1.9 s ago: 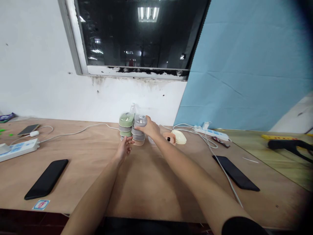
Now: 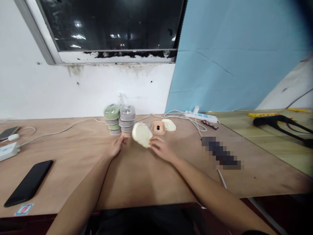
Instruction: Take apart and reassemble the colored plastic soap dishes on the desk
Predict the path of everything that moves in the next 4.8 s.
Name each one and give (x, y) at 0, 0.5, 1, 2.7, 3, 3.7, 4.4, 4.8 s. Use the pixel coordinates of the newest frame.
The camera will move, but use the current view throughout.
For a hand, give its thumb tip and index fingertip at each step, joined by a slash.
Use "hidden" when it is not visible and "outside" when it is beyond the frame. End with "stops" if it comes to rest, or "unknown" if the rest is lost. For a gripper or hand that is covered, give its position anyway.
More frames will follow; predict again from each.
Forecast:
cream soap dish base: (142, 135) (138, 152) (140, 151) hidden hidden hidden hidden hidden
peach slotted soap dish tray: (158, 127) (158, 127) (159, 125) (141, 150) stops
clear lid with round sticker: (144, 127) (144, 127) (144, 127) (144, 127) (144, 127) (147, 131) (141, 139) (141, 143)
left hand: (123, 136)/(127, 139) (134, 150)/(134, 145) (135, 151)/(136, 145) (134, 147)/(134, 146) (134, 147)/(134, 147) (134, 147)/(134, 146) (129, 141)/(131, 135) (131, 143)/(132, 138)
right hand: (153, 145)/(149, 145) (160, 137)/(156, 131) (159, 135)/(161, 132) (166, 130)/(167, 127) (155, 141)/(155, 137) (151, 139)/(147, 135) (152, 137)/(151, 133) (148, 140)/(156, 148)

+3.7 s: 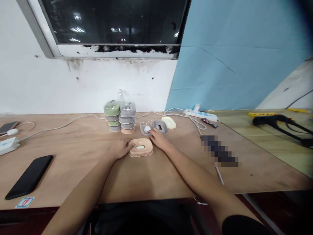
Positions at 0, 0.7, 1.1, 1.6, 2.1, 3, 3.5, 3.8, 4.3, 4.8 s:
cream soap dish base: (169, 122) (169, 122) (169, 122) (169, 122) (169, 122) (169, 122) (168, 122) (170, 125) (154, 122) (145, 149)
peach slotted soap dish tray: (141, 147) (140, 148) (141, 149) (140, 149) (140, 147) (115, 138) (109, 136) (105, 136) stops
clear lid with round sticker: (147, 128) (141, 135) (141, 140) (140, 144) (140, 142) (114, 133) (107, 132) stops
left hand: (134, 144)/(134, 143) (130, 138)/(131, 132) (131, 139)/(132, 135) (133, 143)/(133, 140) (135, 155)/(135, 136) (113, 139)/(108, 130) (102, 132)/(99, 129) (101, 130)/(96, 126) (116, 132)/(116, 128) (140, 154)/(142, 144)
right hand: (151, 136)/(147, 132) (153, 134)/(151, 131) (148, 137)/(155, 145) (147, 142)/(156, 146) (148, 137)/(154, 145) (158, 128)/(158, 131) (171, 130)/(169, 126) (169, 130)/(172, 129) (158, 131)/(159, 131) (149, 139)/(148, 139)

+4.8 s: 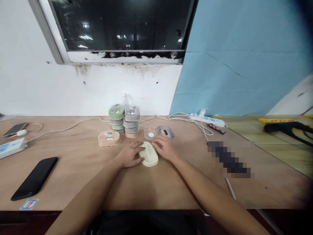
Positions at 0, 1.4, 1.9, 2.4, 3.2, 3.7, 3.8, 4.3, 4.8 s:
cream soap dish base: (149, 154) (143, 160) hidden hidden hidden hidden hidden hidden hidden
gray slotted soap dish tray: (166, 133) (143, 148) hidden hidden (144, 152) (143, 152) (144, 152) (142, 151) (143, 150)
clear lid with round sticker: (151, 133) (151, 133) (151, 133) (151, 133) (147, 142) (144, 145) stops
right hand: (153, 144)/(152, 144) (151, 143)/(157, 149) (153, 139)/(155, 140) (152, 140)/(151, 136) (159, 139)/(158, 145) (151, 142)/(159, 153) (150, 144)/(159, 153) (149, 143)/(157, 152) (152, 141)/(156, 150)

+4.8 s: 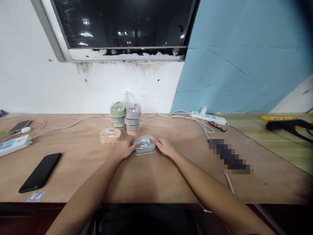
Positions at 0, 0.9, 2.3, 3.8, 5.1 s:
gray slotted soap dish tray: (144, 147) (135, 140) (132, 141) (144, 145) (144, 145)
clear lid with round sticker: (145, 142) (134, 136) (132, 135) (147, 136) (151, 130)
left hand: (139, 142)/(137, 142) (135, 142)/(135, 136) (125, 134)/(124, 132) (141, 150)/(139, 134) (141, 154)/(140, 137)
right hand: (152, 138)/(156, 148) (148, 148)/(148, 146) (149, 148)/(148, 146) (154, 139)/(153, 133) (155, 136)/(156, 132)

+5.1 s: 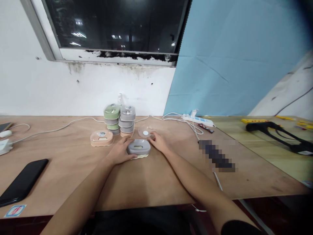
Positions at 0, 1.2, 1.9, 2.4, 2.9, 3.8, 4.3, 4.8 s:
cream soap dish base: (140, 157) (139, 156) (140, 151) (140, 148) (139, 148) (139, 145) (169, 120) (175, 126)
gray slotted soap dish tray: (139, 148) (139, 147) (140, 142) (170, 128) (168, 127) (160, 122) stops
clear lid with round sticker: (145, 133) (152, 122) stops
right hand: (149, 138)/(150, 134) (157, 128)/(156, 124) (144, 148)/(143, 141) (173, 126)/(177, 128) unknown

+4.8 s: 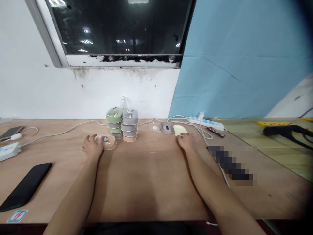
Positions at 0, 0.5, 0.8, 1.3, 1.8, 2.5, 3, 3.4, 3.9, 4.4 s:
cream soap dish base: (180, 131) (174, 130) (171, 129) stops
peach slotted soap dish tray: (107, 143) (108, 143) (110, 144) (125, 154) (131, 156) (131, 156) (130, 154) (130, 154) (131, 155) (132, 148)
clear lid with round sticker: (106, 139) (106, 139) (109, 139) (124, 149) (134, 146) (146, 136) (147, 128) stops
left hand: (102, 137)/(96, 135) (109, 139)/(101, 135) (113, 145)/(103, 136) (126, 160)/(120, 141) (135, 156)/(129, 137) (127, 143)/(128, 140) (126, 144)/(126, 141) (127, 145)/(126, 142) (133, 156)/(130, 145) (132, 157)/(129, 140)
right hand: (179, 136)/(181, 134) (172, 138)/(174, 133) (168, 138)/(170, 132) (151, 147)/(149, 138) (147, 150)/(143, 142) (154, 142)/(152, 139) (149, 129)/(149, 126) (147, 131)/(146, 127) (147, 133)/(144, 129) (146, 140)/(143, 133)

